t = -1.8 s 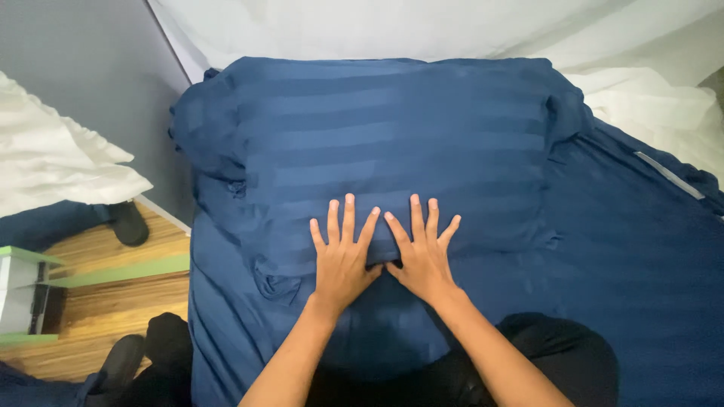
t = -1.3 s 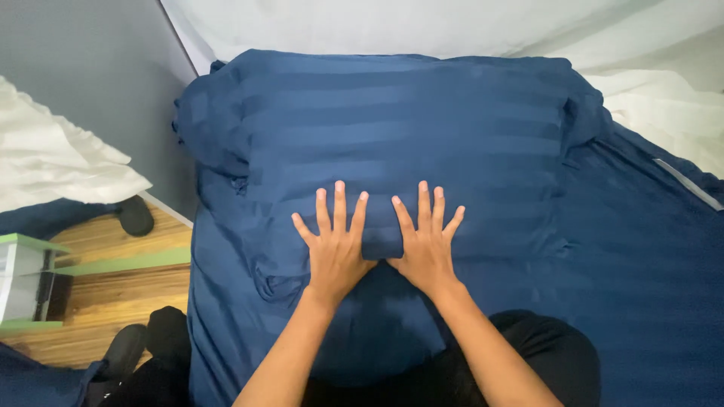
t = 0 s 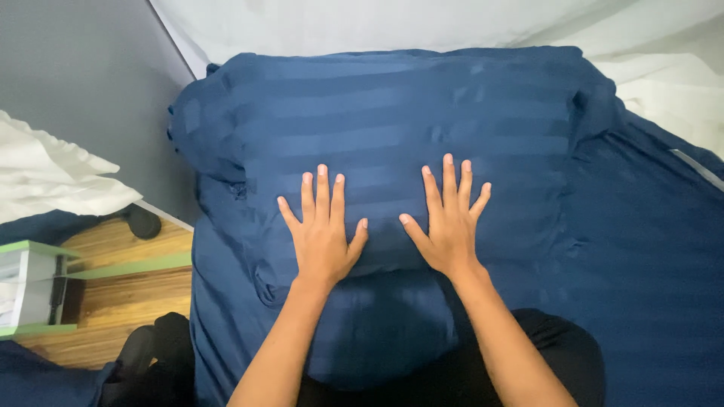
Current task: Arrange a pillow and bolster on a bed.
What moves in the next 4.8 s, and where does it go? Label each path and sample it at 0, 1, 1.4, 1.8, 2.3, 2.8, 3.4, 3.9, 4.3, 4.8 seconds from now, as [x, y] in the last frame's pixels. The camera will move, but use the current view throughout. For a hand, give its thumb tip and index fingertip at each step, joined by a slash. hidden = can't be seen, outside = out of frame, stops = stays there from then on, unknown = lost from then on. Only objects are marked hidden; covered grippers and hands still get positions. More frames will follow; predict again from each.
left hand: [364, 222]/[339, 176] [357, 244]/[336, 184] [353, 231]/[328, 166] [315, 189]/[286, 124] [311, 148]/[289, 79] [329, 148]/[319, 88] [355, 225]/[358, 160] [431, 332]/[455, 251] outside outside
right hand: [401, 216]/[428, 169] [422, 238]/[441, 180] [471, 215]/[491, 152] [442, 181]/[468, 121] [390, 154]/[425, 103] [381, 173]/[430, 128] [404, 210]/[469, 169] outside/[652, 391] outside outside

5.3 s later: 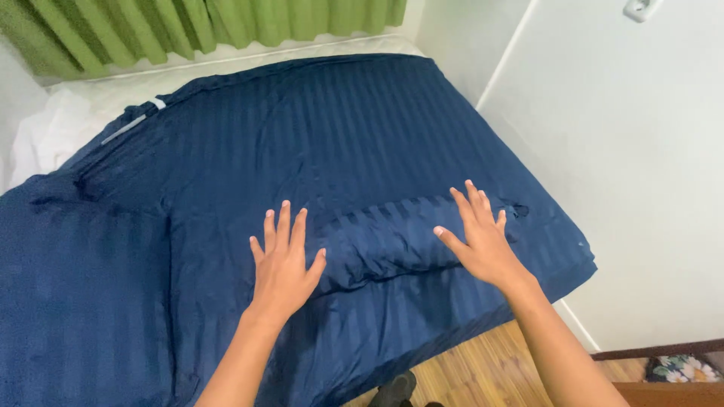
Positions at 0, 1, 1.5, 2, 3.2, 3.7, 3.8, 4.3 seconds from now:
left hand: [322, 253]/[299, 211] [355, 263]/[332, 225] [362, 252]/[343, 214] [381, 267]/[369, 228] [403, 253]/[400, 213] [392, 251]/[373, 211] [376, 255]/[358, 211] [354, 268]/[334, 221]
right hand: [438, 232]/[454, 190] [424, 244]/[431, 202] [404, 231]/[411, 193] [422, 243]/[432, 204] [449, 234]/[430, 208] [421, 250]/[417, 207] [401, 259]/[398, 210] [399, 258]/[397, 209]

